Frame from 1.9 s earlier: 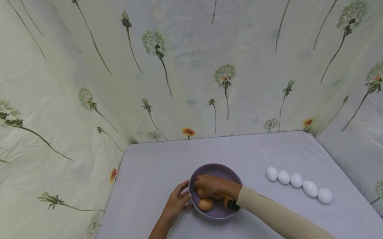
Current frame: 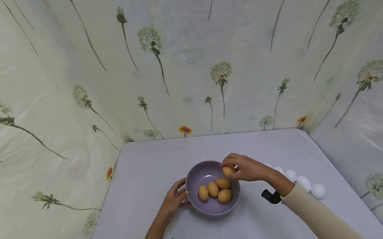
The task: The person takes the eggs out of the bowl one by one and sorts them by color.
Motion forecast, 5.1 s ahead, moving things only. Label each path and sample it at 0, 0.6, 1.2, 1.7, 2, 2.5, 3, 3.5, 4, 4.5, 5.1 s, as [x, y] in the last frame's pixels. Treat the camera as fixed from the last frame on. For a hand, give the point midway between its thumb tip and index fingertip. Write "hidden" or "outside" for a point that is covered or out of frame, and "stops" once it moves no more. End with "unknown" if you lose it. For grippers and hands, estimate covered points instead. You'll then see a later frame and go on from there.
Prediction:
brown egg: [229, 171] [256, 176] [271, 185] [274, 192] [273, 193] stops
right hand: [231, 170] [256, 173] [270, 183] [273, 189] [273, 190] [273, 191] [272, 192] [272, 190] [255, 175] [228, 175] [211, 181]

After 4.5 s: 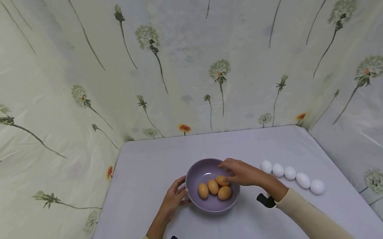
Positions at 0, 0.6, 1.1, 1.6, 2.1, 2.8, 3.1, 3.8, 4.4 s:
brown egg: [203, 191] [203, 191] [202, 191] [200, 192] [199, 194] [200, 192] [206, 188] [238, 176] [277, 179]
right hand: [227, 172] [211, 178] [209, 185] [204, 190] [203, 192] [204, 190] [210, 185] [241, 173] [277, 176]

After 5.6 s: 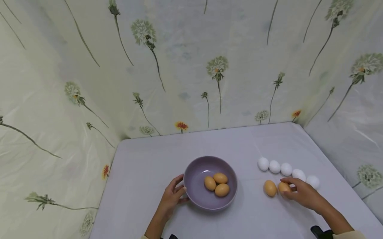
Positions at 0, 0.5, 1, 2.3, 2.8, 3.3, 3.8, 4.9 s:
right hand: [284, 184] [284, 185] [283, 186] [264, 171] [233, 162] [216, 168] [211, 176] [208, 182]

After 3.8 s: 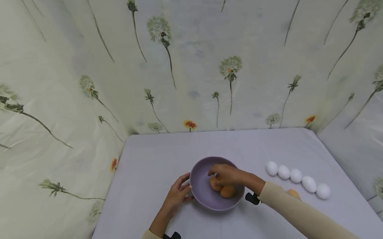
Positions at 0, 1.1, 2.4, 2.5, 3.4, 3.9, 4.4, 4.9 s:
brown egg: [216, 184] [211, 185] [271, 176] [279, 178] [309, 194] [309, 198] stops
right hand: [218, 177] [215, 183] [271, 173] [278, 176] [307, 191] [307, 193] stops

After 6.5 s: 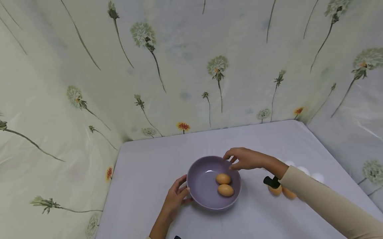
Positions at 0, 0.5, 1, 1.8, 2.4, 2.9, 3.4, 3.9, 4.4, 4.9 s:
brown egg: [223, 179] [223, 179] [222, 178] [217, 177] [218, 171] [251, 167] [299, 177] [320, 188] [317, 193] [315, 193]
right hand: [233, 163] [223, 170] [224, 176] [220, 177] [221, 170] [251, 167] [297, 174] [317, 183] [313, 187] [311, 187]

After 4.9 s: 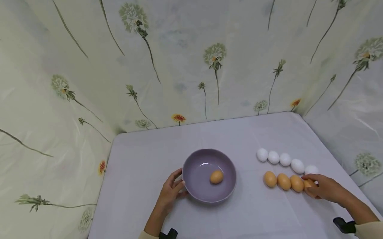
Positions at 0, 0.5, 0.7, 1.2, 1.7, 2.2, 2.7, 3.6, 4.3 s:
brown egg: [217, 177] [217, 177] [217, 177] [217, 177] [217, 177] [217, 177] [205, 175] [196, 176] [198, 176]
right hand: [306, 180] [309, 178] [305, 171] [261, 158] [232, 158] [220, 161] [213, 167] [205, 172] [205, 172]

